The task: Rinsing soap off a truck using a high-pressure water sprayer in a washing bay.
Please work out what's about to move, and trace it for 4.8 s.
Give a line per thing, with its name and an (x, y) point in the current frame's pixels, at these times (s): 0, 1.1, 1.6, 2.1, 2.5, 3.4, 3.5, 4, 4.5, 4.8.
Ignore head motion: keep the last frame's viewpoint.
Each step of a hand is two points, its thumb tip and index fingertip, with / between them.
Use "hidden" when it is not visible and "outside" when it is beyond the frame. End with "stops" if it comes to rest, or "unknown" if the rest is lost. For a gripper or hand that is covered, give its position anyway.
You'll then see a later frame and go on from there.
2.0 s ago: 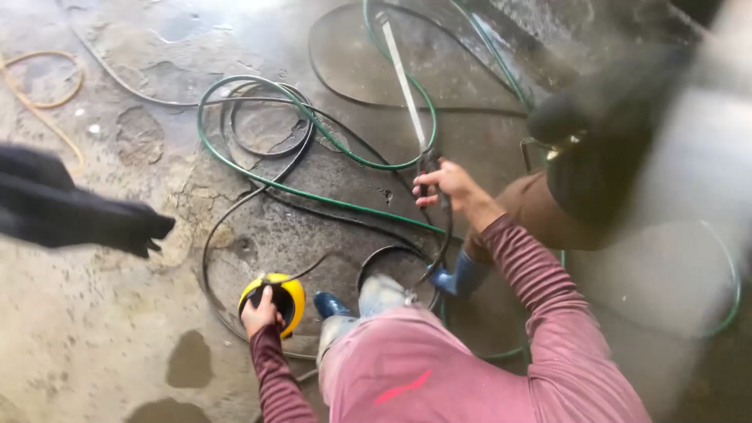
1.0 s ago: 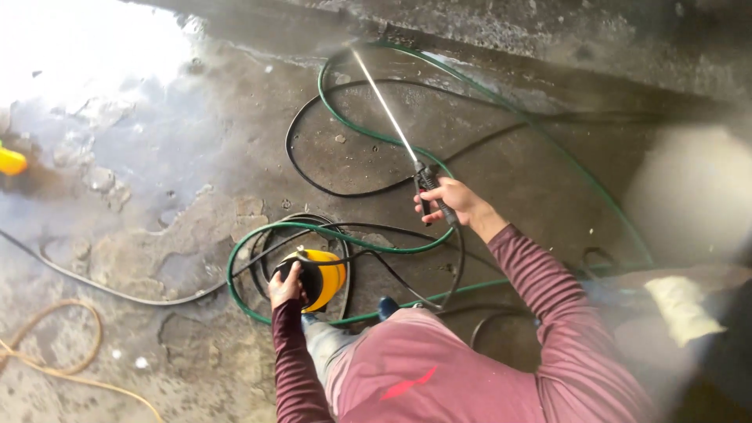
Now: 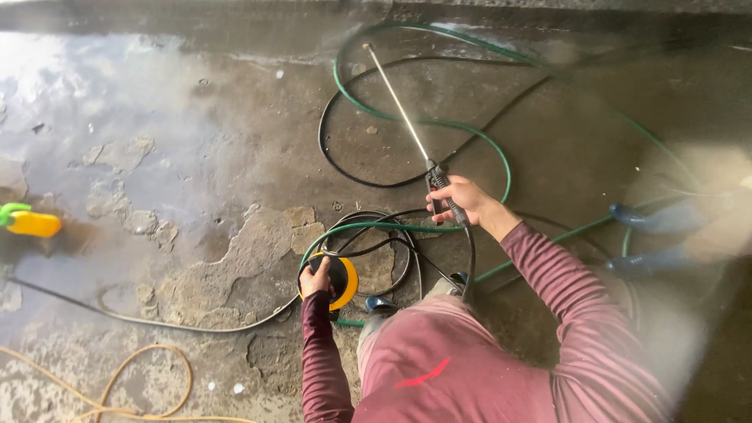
yellow pump sprayer tank: (333, 280) (378, 268) (428, 225) (450, 237) (466, 274) (529, 265) (522, 240) (510, 107) (535, 81) (536, 106)
metal spray wand with black grip: (417, 141) (501, 141) (554, 125) (552, 113) (578, 139) outside outside outside outside outside
left hand: (330, 260)/(327, 268) (375, 244)/(371, 252) (425, 211)/(416, 220) (455, 226)/(446, 232) (473, 259)/(466, 266) (505, 229)/(504, 244) (506, 205)/(481, 222) (505, 102)/(483, 119) (523, 58)/(513, 74) (527, 68)/(512, 89)
right hand: (432, 195)/(431, 186) (510, 185)/(506, 185) (576, 178)/(572, 177) (578, 161)/(575, 160) (612, 181)/(609, 179) outside outside outside outside outside

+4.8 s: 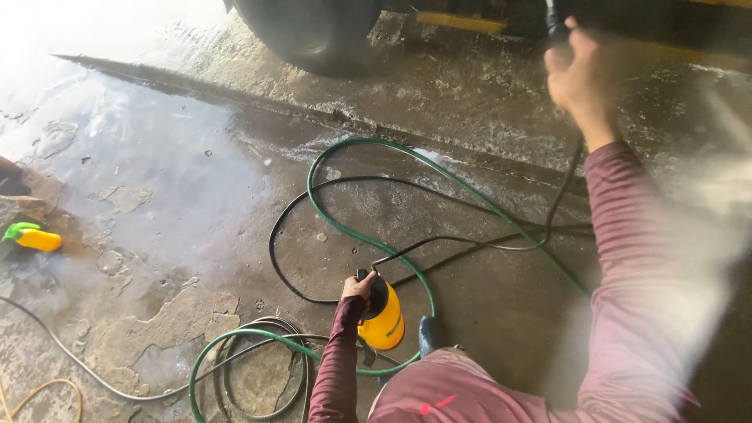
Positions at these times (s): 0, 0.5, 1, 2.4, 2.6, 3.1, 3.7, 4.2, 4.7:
yellow pump sprayer tank: (378, 313) (371, 316) (372, 325) (497, 340) (563, 315) (694, 285) (614, 292) (457, 361) outside
metal spray wand with black grip: (553, 19) (652, 60) (746, 69) outside outside outside outside outside (489, 74)
left hand: (375, 270)/(367, 281) (362, 283)/(358, 291) (362, 280)/(358, 286) (455, 277)/(448, 297) (488, 272)/(479, 286) (604, 239)/(584, 244) (541, 253)/(532, 268) (414, 313)/(412, 323) (287, 409)/(282, 422)
right hand: (557, 48)/(565, 28) (642, 101)/(640, 105) (719, 109)/outside outside outside outside outside outside/(739, 130) (486, 85)/(488, 91)

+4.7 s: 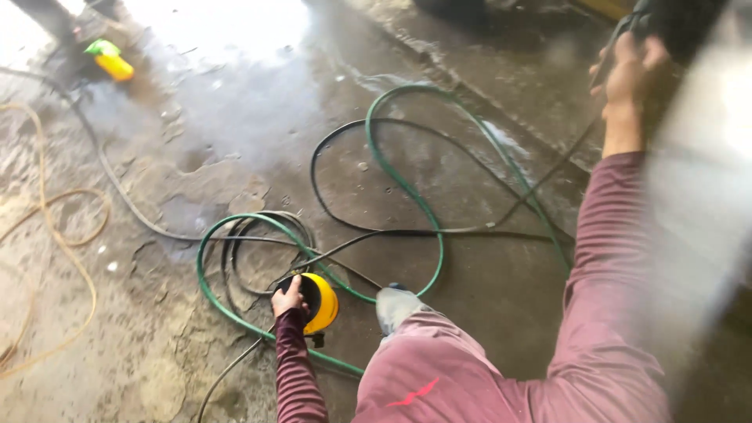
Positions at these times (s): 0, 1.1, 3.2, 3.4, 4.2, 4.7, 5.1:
yellow pump sprayer tank: (313, 302) (145, 300) (62, 326) (62, 326) (128, 329) (130, 329) (120, 331)
metal spray wand with black grip: (635, 21) (206, 198) (187, 227) (170, 231) (99, 235) (142, 250) (150, 272)
left hand: (296, 274)/(284, 287) (181, 318)/(182, 324) (182, 270)/(182, 265) (172, 269)/(172, 266) (151, 317)/(139, 310) (150, 337)/(147, 346) (138, 342)/(134, 347)
right hand: (625, 32)/(623, 41) (221, 233)/(219, 204) unknown

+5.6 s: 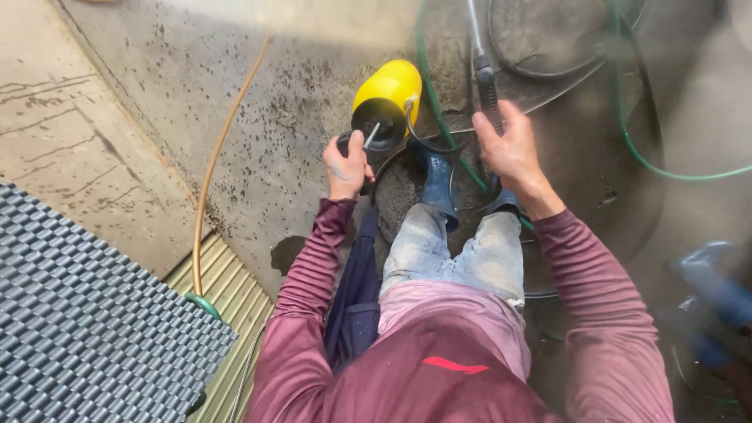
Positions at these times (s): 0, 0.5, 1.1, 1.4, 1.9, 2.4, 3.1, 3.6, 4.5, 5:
yellow pump sprayer tank: (387, 103) (384, 99) (403, 93) (400, 94) (394, 96) (380, 100) (381, 99) (381, 104) (408, 108) (429, 132)
metal spray wand with black grip: (479, 49) (459, 46) outside outside outside (480, 32) (469, 36) (470, 28) outside (737, 49)
left hand: (360, 129)/(364, 145) (363, 105)/(361, 116) (424, 19)/(424, 31) unknown
right hand: (474, 113)/(474, 113) (457, 125)/(460, 126) (462, 89)/(468, 95) (465, 70)/(473, 82) (449, 85)/(461, 84) (479, 101)/(483, 108) (469, 102)/(473, 107) (470, 97)/(472, 104) (505, 143)/(518, 124) (609, 185)/(622, 166)

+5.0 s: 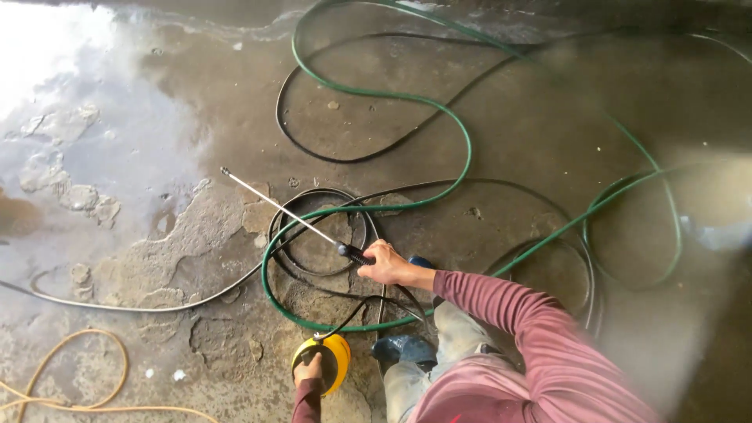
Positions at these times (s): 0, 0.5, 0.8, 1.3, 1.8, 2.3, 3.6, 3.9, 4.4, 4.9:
yellow pump sprayer tank: (322, 362) (361, 303) (384, 242) (393, 146) (354, 103) (312, 34) outside outside outside outside
metal spray wand with black grip: (301, 220) (370, 107) (422, 51) outside outside outside outside outside outside outside
left hand: (320, 349)/(311, 360) (340, 285)/(336, 293) (351, 229)/(352, 237) (374, 126)/(372, 132) (343, 84)/(343, 91) (294, 0)/(296, 10) outside outside outside outside
right hand: (358, 272)/(365, 255) (413, 185)/(419, 186) (471, 141)/(468, 117) (493, 72)/(494, 73) outside outside outside outside outside outside

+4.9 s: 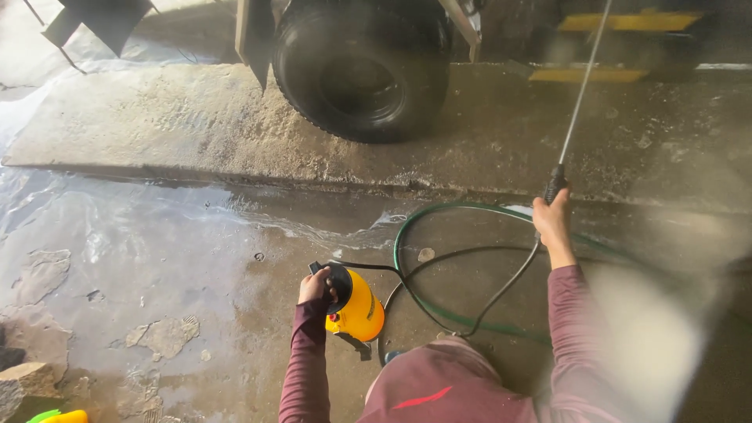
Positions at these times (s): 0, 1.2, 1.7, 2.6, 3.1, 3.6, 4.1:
yellow pump sprayer tank: (351, 303) (249, 273) (188, 263) (123, 294) (108, 258) (97, 226) (93, 225)
metal spray wand with black grip: (575, 118) (328, 51) (229, 60) (178, 54) (74, 50) (129, 65) (219, 109)
left hand: (330, 268)/(329, 276) (226, 245)/(228, 252) (161, 236)/(162, 243) (95, 258)/(99, 265) (85, 230)/(86, 238) (84, 203)/(86, 209) (84, 195)/(82, 202)
right hand: (539, 201)/(561, 186) (344, 131)/(356, 112) (240, 122)/(243, 103) (184, 106)/(196, 84) (86, 86)/(102, 89) (133, 114)/(150, 106) (204, 144)/(217, 149)

